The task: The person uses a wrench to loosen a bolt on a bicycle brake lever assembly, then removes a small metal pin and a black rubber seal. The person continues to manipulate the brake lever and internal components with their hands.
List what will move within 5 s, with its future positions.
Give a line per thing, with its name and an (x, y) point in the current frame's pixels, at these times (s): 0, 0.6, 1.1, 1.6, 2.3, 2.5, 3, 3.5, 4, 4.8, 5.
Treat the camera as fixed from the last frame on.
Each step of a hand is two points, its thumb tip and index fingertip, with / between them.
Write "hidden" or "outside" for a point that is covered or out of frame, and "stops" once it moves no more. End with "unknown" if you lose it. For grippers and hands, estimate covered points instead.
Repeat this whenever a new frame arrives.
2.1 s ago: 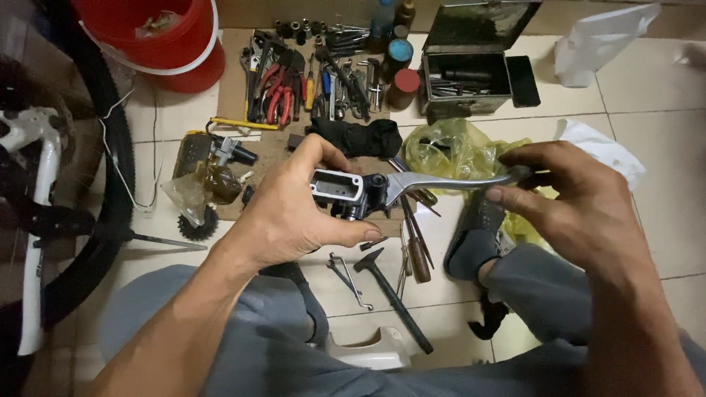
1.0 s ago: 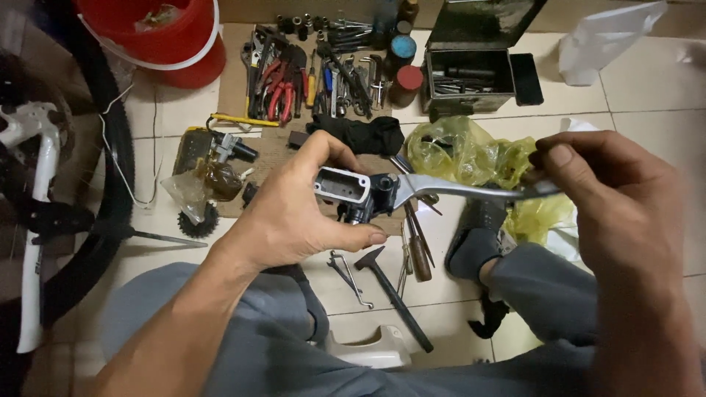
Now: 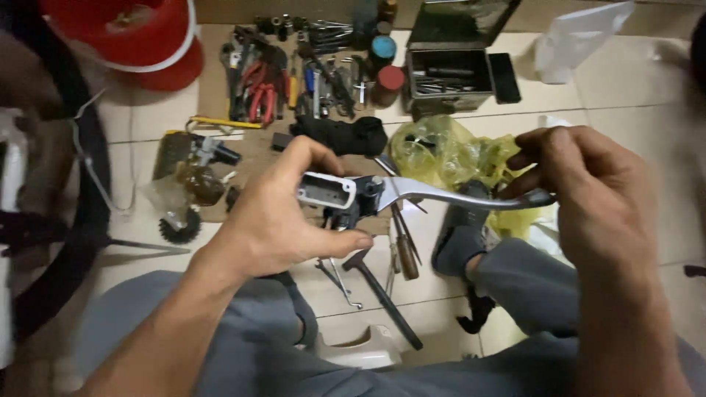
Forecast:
brake lever and master cylinder assembly: (359, 196) (359, 200) (377, 206) (378, 216) (385, 209) (391, 200) (407, 219) (397, 199) (333, 168) (281, 164) (285, 167)
left hand: (364, 238)/(336, 175) (361, 247)/(342, 182) (384, 250)/(360, 189) (390, 276)/(372, 183) (368, 236)/(360, 174) (358, 218)/(361, 174) (389, 243)/(388, 204) (370, 204)/(366, 171) (341, 171)/(328, 154) (286, 159)/(270, 129) (296, 178)/(284, 145)
right hand: (547, 134)/(516, 147) (531, 133)/(510, 146) (421, 238)/(422, 171) (396, 242)/(390, 189) (405, 232)/(395, 188) (405, 223)/(382, 197) (418, 233)/(394, 186) (423, 226)/(402, 180) (339, 205)/(359, 172) (381, 202)/(380, 199) (389, 214)/(388, 213)

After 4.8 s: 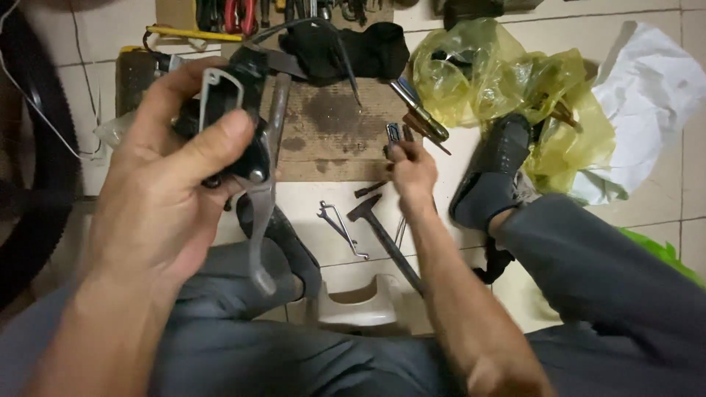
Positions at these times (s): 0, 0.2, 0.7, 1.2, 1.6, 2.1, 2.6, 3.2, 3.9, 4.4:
brake lever and master cylinder assembly: (237, 130) (247, 133) (253, 133) (298, 123) (322, 136) (302, 155) (302, 160) (308, 173) (308, 165) (311, 164)
metal banjo bolt: hidden hidden hidden hidden (439, 114) (416, 130) (414, 136) (410, 151) (419, 142) (415, 144)
left hand: (242, 127)/(216, 67) (263, 155)/(245, 92) (276, 154)/(258, 93) (322, 135)/(313, 71) (343, 175)/(326, 74) (325, 200)/(310, 87) (331, 212)/(317, 97) (333, 217)/(328, 113) (333, 215)/(324, 108) (339, 215)/(325, 106)
right hand: (396, 149)/(395, 144) (405, 158)/(403, 156) (383, 149)/(391, 151) (439, 95)/(447, 73) (457, 129)/(470, 83) (422, 153)/(433, 106) (423, 150)/(426, 123) (430, 138)/(431, 165) (433, 168)/(424, 119) (427, 174)/(413, 129)

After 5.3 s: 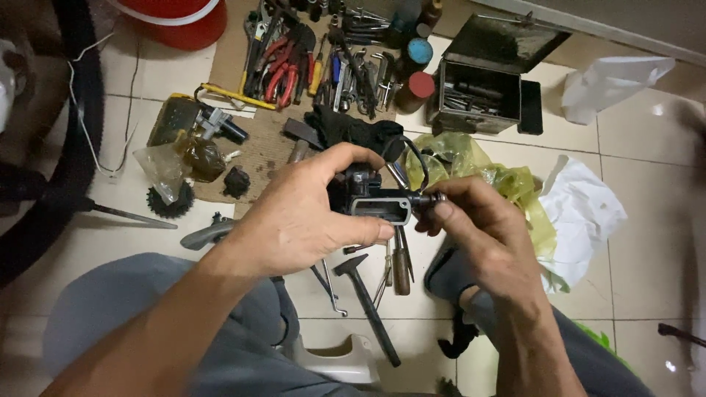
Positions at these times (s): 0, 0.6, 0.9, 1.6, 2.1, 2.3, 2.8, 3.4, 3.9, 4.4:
brake lever and master cylinder assembly: (372, 201) (371, 202) (373, 202) (371, 194) (403, 176) (456, 178) (442, 186) (446, 181) (440, 181) (424, 205)
metal banjo bolt: (434, 200) (431, 201) (428, 202) (431, 193) (461, 182) (520, 193) (496, 197) (494, 187) (498, 187) (488, 197)
left hand: (388, 230)/(385, 173) (388, 233)/(384, 172) (388, 232)/(385, 172) (386, 225)/(378, 158) (420, 210)/(410, 135) (484, 216)/(458, 127) (461, 218)/(441, 149) (465, 212)/(446, 142) (459, 211)/(442, 144) (440, 188)/(433, 201)
right hand: (437, 208)/(428, 200) (445, 195)/(423, 225) (440, 200)/(429, 214) (434, 212)/(431, 173) (463, 194)/(455, 173) (529, 174)/(528, 222) (512, 188)/(476, 175) (500, 187)/(480, 199) (511, 181)/(490, 228) (494, 189)/(488, 223)

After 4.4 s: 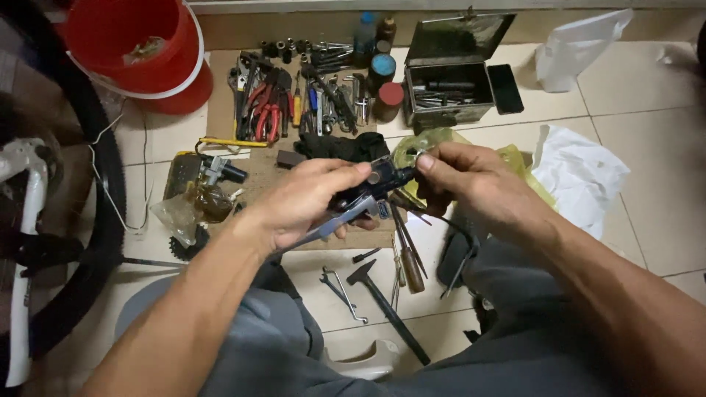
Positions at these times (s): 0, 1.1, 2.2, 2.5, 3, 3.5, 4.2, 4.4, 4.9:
brake lever and master cylinder assembly: (366, 187) (371, 193) (364, 192) (364, 191) (361, 192) (360, 193) (297, 169) (274, 173) (261, 170)
metal banjo bolt: (417, 169) (424, 182) (415, 185) (415, 184) (411, 186) (410, 187) (334, 151) (314, 141) (266, 119)
left hand: (372, 170)/(377, 184) (377, 217)/(371, 189) (371, 215)/(355, 181) (370, 217)/(355, 180) (365, 215)/(352, 176) (364, 216)/(354, 176) (316, 194)/(291, 148) (292, 172)/(274, 151) (248, 144)/(229, 159)
right hand: (420, 161)/(422, 191) (432, 188)/(423, 182) (418, 171)/(410, 195) (421, 180)/(416, 197) (419, 191)/(412, 195) (413, 188)/(407, 202) (412, 198)/(414, 185) (387, 221)/(383, 224) (367, 231)/(367, 229)

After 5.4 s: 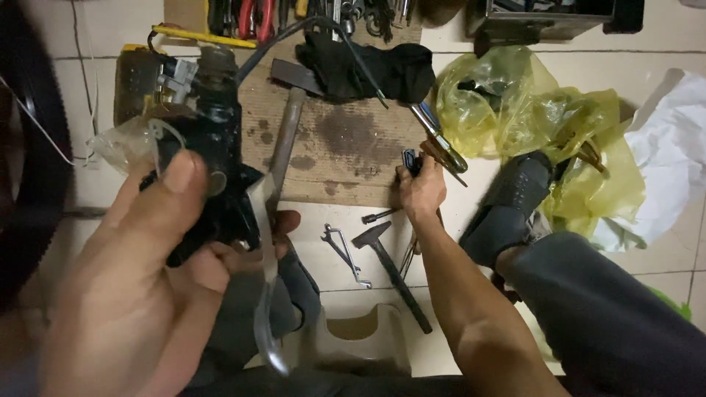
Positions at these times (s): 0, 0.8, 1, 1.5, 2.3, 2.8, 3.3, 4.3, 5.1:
brake lever and master cylinder assembly: (215, 187) (239, 174) (241, 175) (309, 220) (360, 221) (466, 302) (453, 309) (458, 306) (292, 247)
metal banjo bolt: (217, 62) (240, 54) (241, 48) hidden hidden (546, 268) hidden hidden (312, 160)
black reservoir cover with rubber seal: (410, 161) (410, 159) (422, 153) (516, 252) (559, 321) (529, 384) (506, 362) (508, 340) (296, 224)
left hand: (190, 154)/(203, 124) (200, 177)/(228, 121) (204, 267)/(196, 104) (268, 202)/(283, 145) (399, 277)/(345, 181) (486, 367)/(462, 252) (513, 375)/(474, 256) (484, 333)/(468, 263) (290, 237)/(296, 212)
right hand: (403, 168)/(419, 161) (414, 166)/(415, 166) (431, 162)/(428, 150) (548, 238)/(505, 226) (588, 321)/(565, 290) (552, 353)/(529, 322) (537, 339)/(522, 283) (521, 352)/(501, 275) (429, 193)/(420, 180)

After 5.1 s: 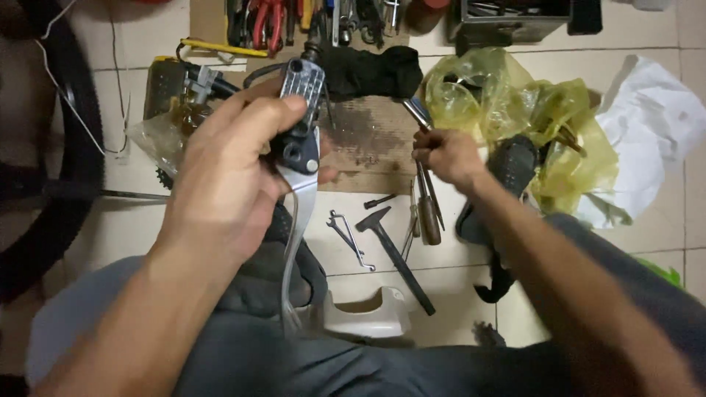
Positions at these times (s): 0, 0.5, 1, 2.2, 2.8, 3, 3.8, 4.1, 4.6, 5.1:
brake lever and master cylinder assembly: (299, 124) (274, 108) (274, 110) (348, 95) (362, 103) (362, 101) (365, 109) stops
metal banjo bolt: (312, 49) (282, 23) (286, 29) (368, 19) (384, 34) (383, 29) (386, 44) (384, 43) (386, 47) (384, 49)
black reservoir cover with rubber seal: (302, 88) (275, 86) (281, 96) (371, 81) (385, 91) (383, 89) (386, 97) stops
left hand: (298, 104)/(301, 103) (267, 90)/(259, 70) (276, 110)/(261, 80) (376, 103)/(347, 55) (397, 126)/(357, 59) (390, 126)/(351, 57) (394, 130)/(357, 71) (394, 129)/(357, 69) (397, 129)/(359, 71) (395, 130)/(360, 75)
right hand: (417, 157)/(409, 148) (383, 167)/(392, 159) (382, 167)/(380, 168) (412, 94)/(415, 64) (412, 80)/(408, 66) (407, 78)/(402, 66) (415, 78)/(411, 79) (418, 81)/(414, 82) (414, 81)/(422, 89) (414, 77)/(430, 100)

